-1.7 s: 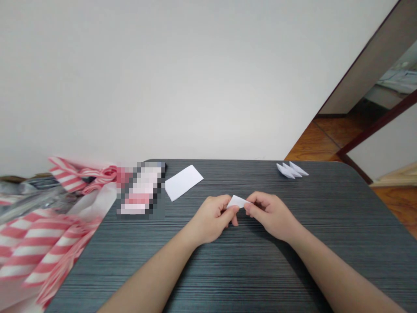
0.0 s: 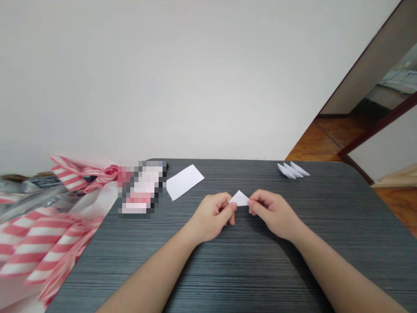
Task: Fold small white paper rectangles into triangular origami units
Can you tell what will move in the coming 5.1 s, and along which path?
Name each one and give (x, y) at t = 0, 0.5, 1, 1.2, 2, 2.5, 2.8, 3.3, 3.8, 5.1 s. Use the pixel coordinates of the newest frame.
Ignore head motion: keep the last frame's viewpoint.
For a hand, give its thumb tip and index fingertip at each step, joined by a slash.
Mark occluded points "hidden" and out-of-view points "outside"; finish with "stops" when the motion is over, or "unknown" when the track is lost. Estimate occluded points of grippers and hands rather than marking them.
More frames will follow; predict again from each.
folded white paper piece: (240, 199) (236, 203) (236, 202) (235, 203) (244, 208) (242, 211) (244, 211) (243, 209) (241, 210) (246, 215)
left hand: (237, 204)/(232, 219) (239, 210)/(235, 222) (238, 208)/(235, 221) (239, 209)/(236, 222) (240, 209)/(244, 197) (242, 209)/(242, 211) (243, 214)/(244, 218) (243, 213)/(242, 213) (244, 212)/(241, 211) (242, 213)/(238, 220)
right hand: (249, 203)/(251, 212) (247, 207)/(250, 216) (248, 207)/(250, 216) (246, 208)/(249, 217) (254, 203)/(258, 211) (248, 205)/(244, 211) (248, 205)/(242, 208) (245, 208)/(244, 208) (245, 209)/(246, 208) (247, 204)/(247, 213)

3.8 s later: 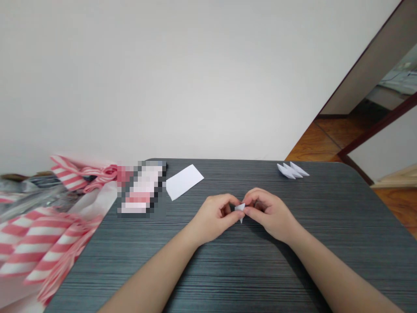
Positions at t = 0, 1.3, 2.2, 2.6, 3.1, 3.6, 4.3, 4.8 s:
left hand: (243, 213)/(240, 211) (242, 213)/(238, 221) (239, 206)/(236, 218) (239, 205)/(236, 217) (238, 204)/(237, 217) (236, 202)/(234, 217) (233, 201)/(235, 216) (236, 205)/(239, 220)
right hand: (244, 209)/(245, 209) (247, 205)/(247, 214) (244, 212)/(252, 222) stops

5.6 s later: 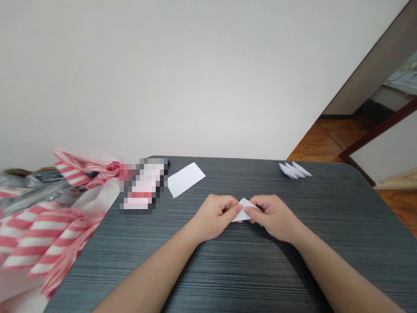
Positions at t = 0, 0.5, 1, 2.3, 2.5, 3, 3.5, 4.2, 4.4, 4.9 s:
folded white paper piece: (244, 210) (239, 216) (242, 206) (244, 203) (244, 203) (243, 205) (245, 205) (248, 206) (248, 203) (245, 199)
left hand: (241, 208)/(236, 220) (239, 203)/(236, 215) (239, 201)/(238, 212) (244, 210)/(247, 209) (242, 207)/(245, 211) (241, 208)/(242, 213) (243, 211)/(243, 211) (243, 210)/(239, 218) (241, 207)/(237, 220) (237, 201)/(235, 213)
right hand: (247, 209)/(252, 221) (244, 214)/(249, 226) (249, 205)/(249, 213) (249, 205)/(248, 201) (249, 207)/(245, 192) (246, 206)/(249, 217) (247, 210)/(247, 217) (247, 209)/(249, 219) (247, 208)/(250, 217) (250, 201)/(254, 212)

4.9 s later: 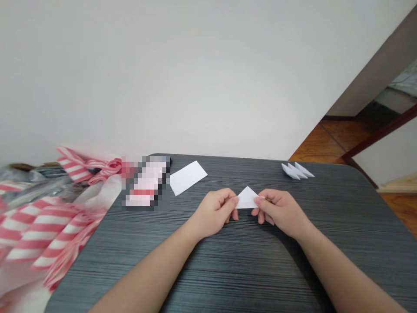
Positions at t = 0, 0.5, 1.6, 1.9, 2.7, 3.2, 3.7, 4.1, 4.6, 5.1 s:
folded white paper piece: (247, 198) (245, 197) (239, 198) (240, 204) (243, 196) stops
left hand: (239, 199)/(236, 212) (237, 198)/(234, 210) (238, 198)/(240, 209) (240, 203)/(240, 216) (235, 194)/(237, 198) (237, 196)/(239, 200) (244, 204)/(244, 201) (240, 202)/(243, 201) (240, 201)/(242, 203) (241, 203)/(239, 215)
right hand: (252, 200)/(255, 211) (252, 199)/(257, 211) (253, 205)/(245, 201) (253, 206)/(245, 204) (260, 199)/(249, 199) (252, 206)/(246, 205) (254, 199)/(254, 199) (253, 200)/(253, 190) (251, 201)/(251, 210) (249, 203)/(250, 211)

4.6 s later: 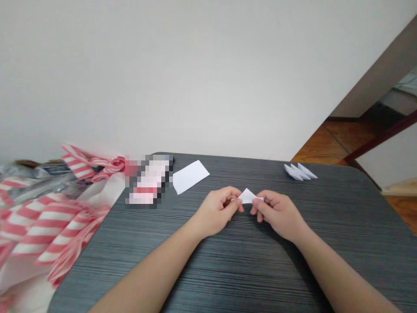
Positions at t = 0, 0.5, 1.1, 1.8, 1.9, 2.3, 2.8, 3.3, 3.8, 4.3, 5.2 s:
left hand: (242, 201)/(244, 203) (243, 203)/(241, 215) (244, 206)/(242, 218) (243, 203)/(240, 216) (242, 201)/(239, 215) (241, 198)/(238, 211) (237, 194)/(235, 207) (237, 193)/(235, 205) (237, 193)/(234, 207) (243, 203)/(243, 209) (242, 200)/(244, 206)
right hand: (253, 201)/(253, 211) (252, 203)/(252, 212) (250, 207)/(250, 216) (250, 206)/(251, 216) (251, 204)/(253, 214) (252, 201)/(255, 211) (256, 197)/(256, 208) (258, 195)/(258, 206) (259, 194)/(260, 205) (254, 202)/(253, 207) (257, 202)/(256, 202)

